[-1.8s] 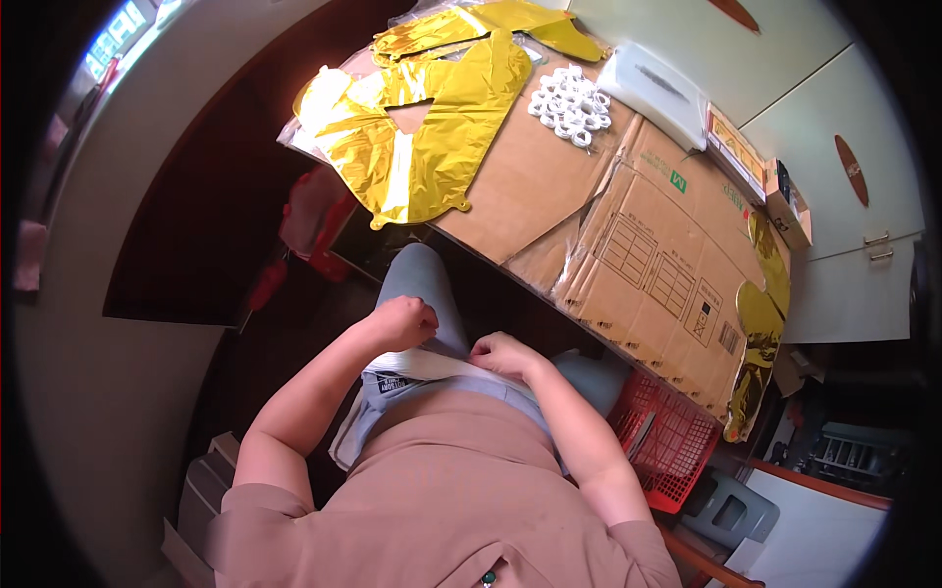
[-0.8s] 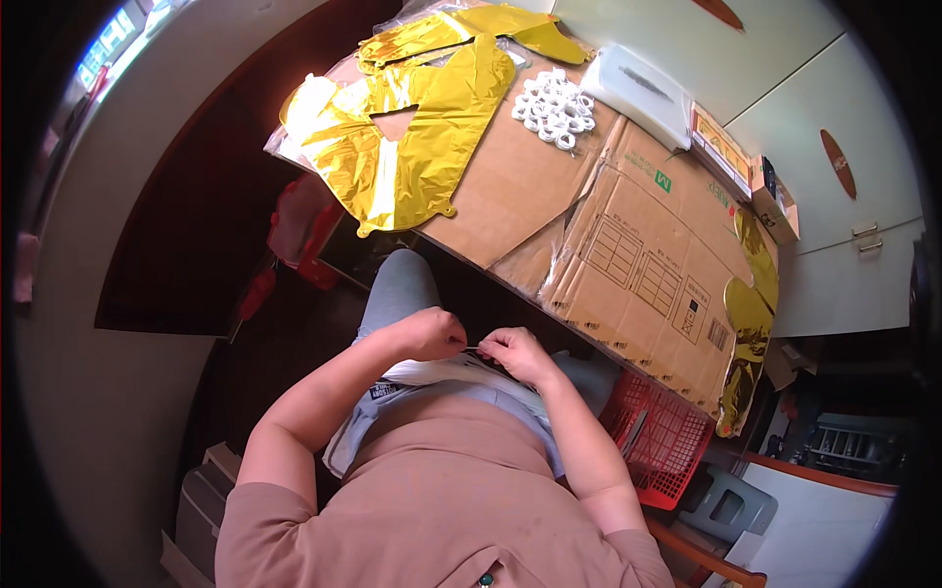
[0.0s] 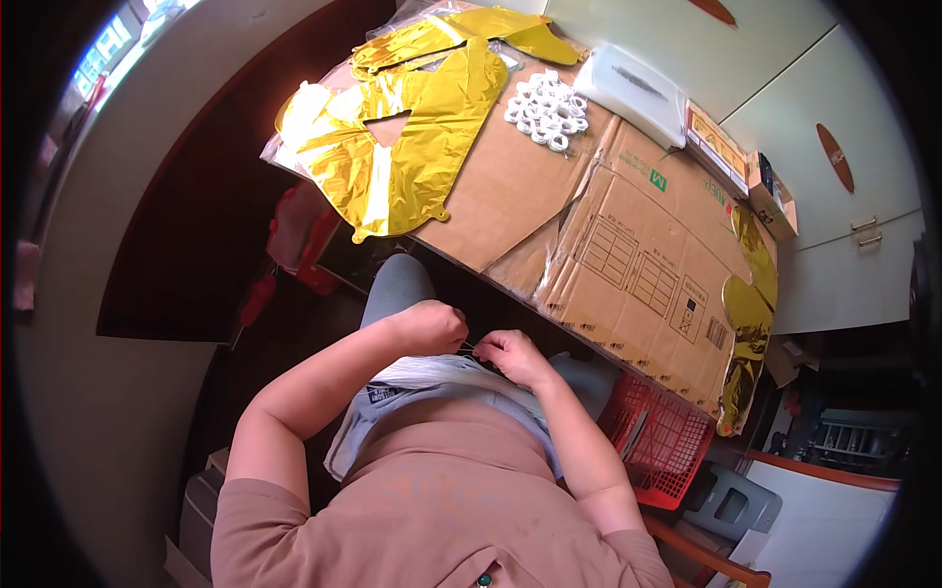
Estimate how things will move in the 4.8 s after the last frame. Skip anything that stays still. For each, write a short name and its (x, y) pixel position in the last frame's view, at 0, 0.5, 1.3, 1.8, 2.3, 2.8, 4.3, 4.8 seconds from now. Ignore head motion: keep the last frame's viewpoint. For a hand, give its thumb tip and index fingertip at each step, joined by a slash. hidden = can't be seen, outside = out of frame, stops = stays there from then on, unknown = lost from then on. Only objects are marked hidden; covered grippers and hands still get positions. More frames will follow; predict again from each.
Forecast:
white ribbon: (469, 347) (475, 340) (482, 328) (491, 314) (529, 363) (513, 357) (508, 262) (534, 309)
left hand: (455, 344)/(451, 341) (468, 344)/(461, 341) (512, 316)/(519, 311) (490, 291)/(505, 299) (504, 352)/(523, 348) (502, 366)/(532, 371) (497, 266)/(522, 269) (524, 318)/(548, 322)
right hand: (479, 348)/(478, 350) (479, 341)/(479, 340) (496, 363)/(466, 335) (487, 361)/(484, 362) (538, 383)/(538, 385) (515, 371)/(522, 376) (516, 357)/(518, 364) (534, 331)/(540, 337)

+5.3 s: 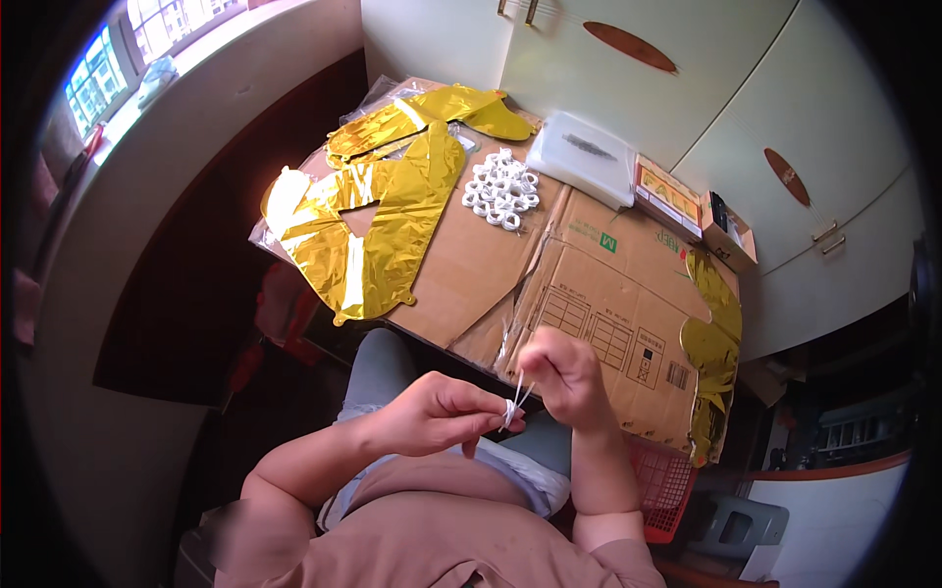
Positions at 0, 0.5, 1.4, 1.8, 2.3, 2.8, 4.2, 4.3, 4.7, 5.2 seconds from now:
white ribbon: (511, 412) (485, 351) (492, 394) (485, 404) (534, 242) hidden hidden hidden hidden hidden
white ribbon: hidden hidden hidden hidden hidden hidden (478, 398) (482, 422) (495, 426) (457, 358)
left hand: (498, 420)/(518, 417) (473, 355)/(496, 344) (484, 398)/(502, 394) (481, 371)/(490, 403) (442, 305)/(455, 286) (395, 369)/(405, 363) (458, 387)/(461, 385) (458, 428)/(461, 429) (473, 430)/(486, 428) (447, 359)/(463, 365)
right hand: (521, 357)/(524, 367) (489, 388)/(496, 388) (515, 397)/(521, 378) (484, 412)/(499, 394) (536, 235)/(542, 243) (540, 290)/(542, 291) (497, 408)/(493, 411) (504, 414)/(509, 416) (512, 415)/(515, 420) (469, 454)/(470, 456)

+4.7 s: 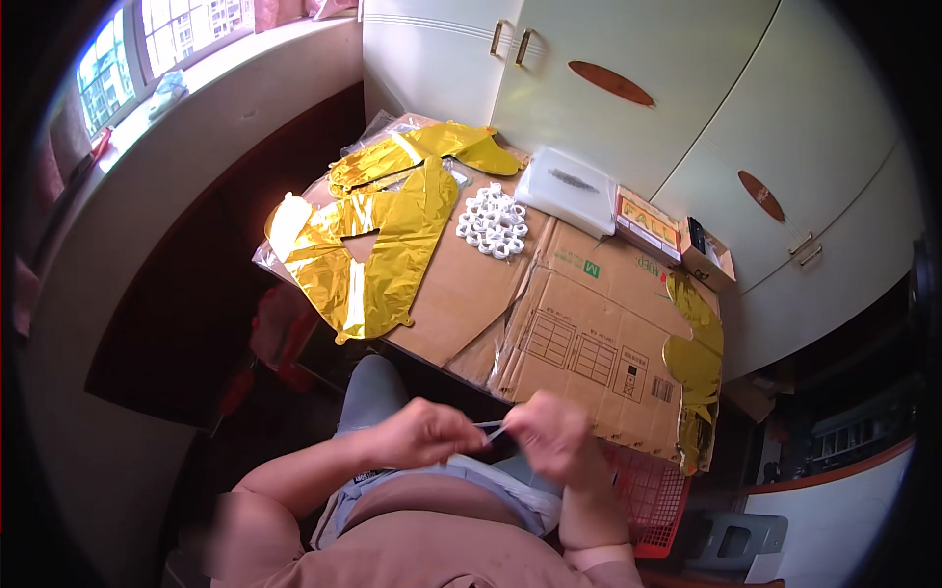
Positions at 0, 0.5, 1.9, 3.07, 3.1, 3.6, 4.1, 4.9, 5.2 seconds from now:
white ribbon: (493, 432) (457, 370) (459, 377) (470, 372) (476, 380) (475, 389) (481, 375) (486, 408) (479, 390)
left hand: (472, 438)/(484, 436) (448, 369)/(463, 376) (449, 377)/(466, 380) (477, 395)/(490, 394) (477, 385)/(488, 382) (463, 389)/(489, 394) (469, 381)/(490, 373) (485, 413)/(486, 413) (470, 388)/(480, 393)
right hand: (509, 421)/(512, 425) (469, 461)/(470, 463) (472, 449)/(471, 451) (489, 438)/(491, 444) (486, 443)/(489, 449) (480, 414)/(484, 418) (481, 402)/(494, 401) (507, 422)/(510, 398) (488, 413)/(494, 401)

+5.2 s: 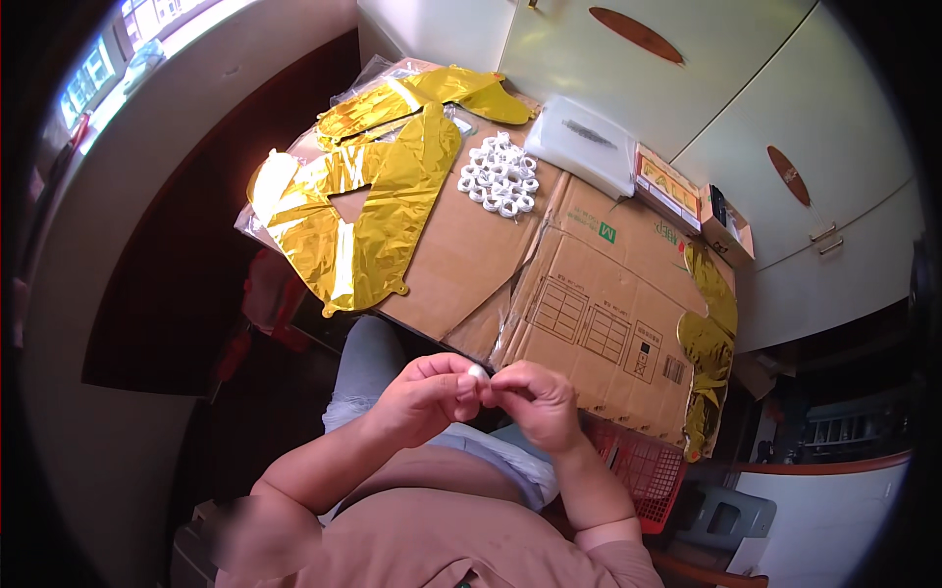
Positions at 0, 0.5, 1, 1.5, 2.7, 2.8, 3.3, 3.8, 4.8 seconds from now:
white ribbon: (477, 375) (485, 383) (478, 407) (465, 379) (489, 169) hidden hidden hidden hidden
left hand: (466, 375)/(478, 380) (466, 367)/(492, 380) (467, 365)/(477, 407) (448, 330)/(464, 378) (405, 346)/(414, 344) (391, 356)/(401, 355) (392, 394)/(394, 390) (401, 390)/(401, 386) (464, 449)/(469, 451)
right hand: (486, 398)/(494, 386) (523, 376)/(527, 357) (478, 419)/(493, 400) (465, 386)/(481, 372) (480, 177)/(482, 178) (492, 206)/(491, 202) (446, 413)/(450, 411) (418, 410)/(419, 404) (523, 406)/(523, 404)

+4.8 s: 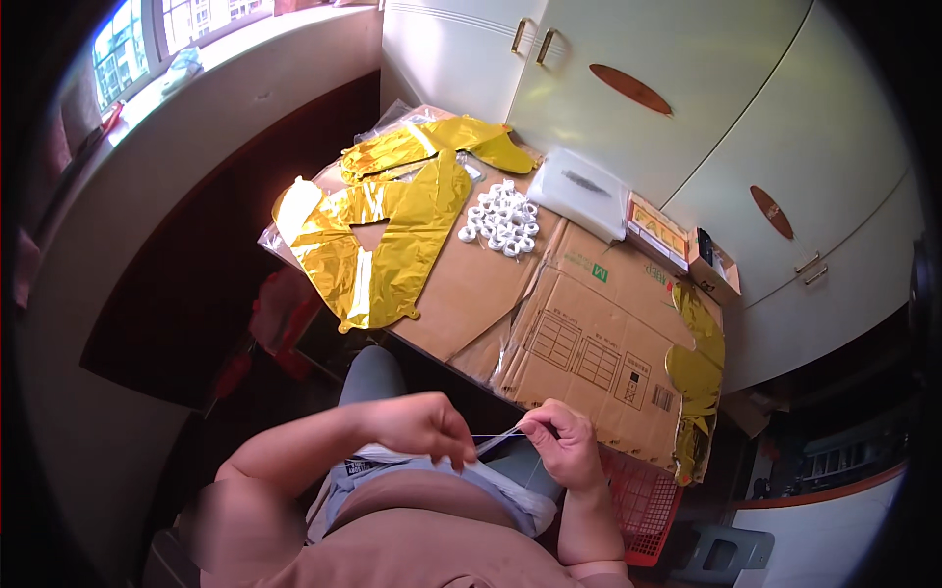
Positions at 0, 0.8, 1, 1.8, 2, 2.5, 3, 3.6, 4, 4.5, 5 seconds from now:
white ribbon: (496, 440) (471, 384) (505, 460) (504, 435) (487, 367) (491, 390) (511, 443) (499, 403) (489, 367) (487, 372) (499, 415)
left hand: (468, 455)/(472, 460) (475, 410)/(489, 413) (489, 476)/(502, 478) (489, 443)/(496, 446) (484, 380)/(493, 385) (482, 397)/(498, 404) (500, 447)/(512, 449) (492, 412)/(508, 412) (482, 369)/(500, 370) (471, 380)/(494, 362) (495, 424)/(506, 415)
right hand: (524, 418)/(524, 418) (493, 437)/(494, 438) (516, 420)/(518, 421) (520, 434)/(518, 436) (488, 455)/(489, 455) (491, 437)/(499, 440) (517, 402)/(518, 410) (497, 401)/(502, 405) (489, 416)/(494, 417) (492, 392)/(499, 390) (504, 402)/(524, 403)

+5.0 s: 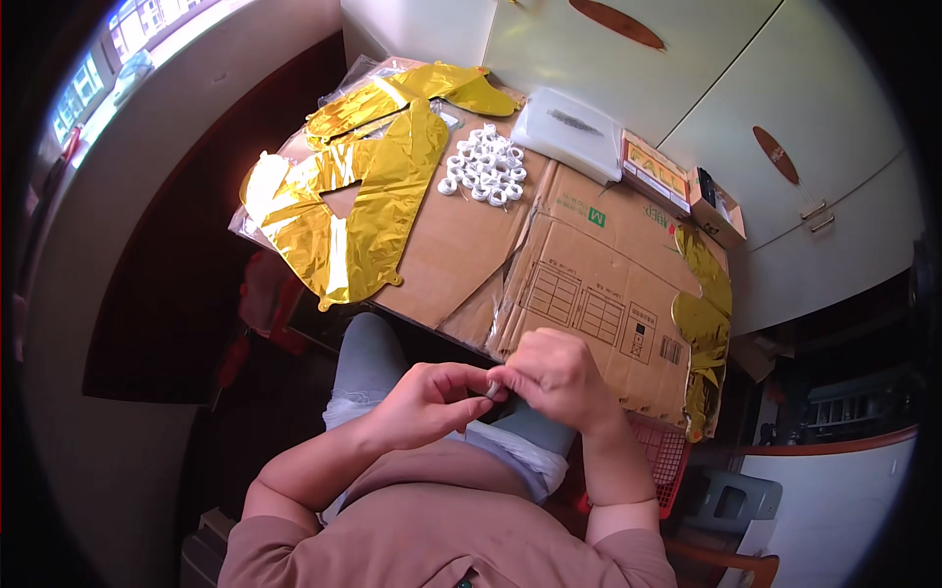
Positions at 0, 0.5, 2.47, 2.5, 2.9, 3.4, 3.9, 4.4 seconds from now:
left hand: (489, 399)/(501, 386) (489, 409)/(494, 411) (329, 311)/(337, 291) (327, 311)/(336, 291) (323, 293)/(325, 288) (328, 273)/(328, 267) (331, 287)/(329, 282) (353, 306)/(345, 295)
right hand: (496, 374)/(519, 373) (497, 408)/(500, 394) (372, 298)/(364, 283) (373, 297)/(365, 283) (375, 284)/(378, 285) (364, 263)/(369, 264) (364, 251)/(370, 248) (372, 236)/(373, 234)

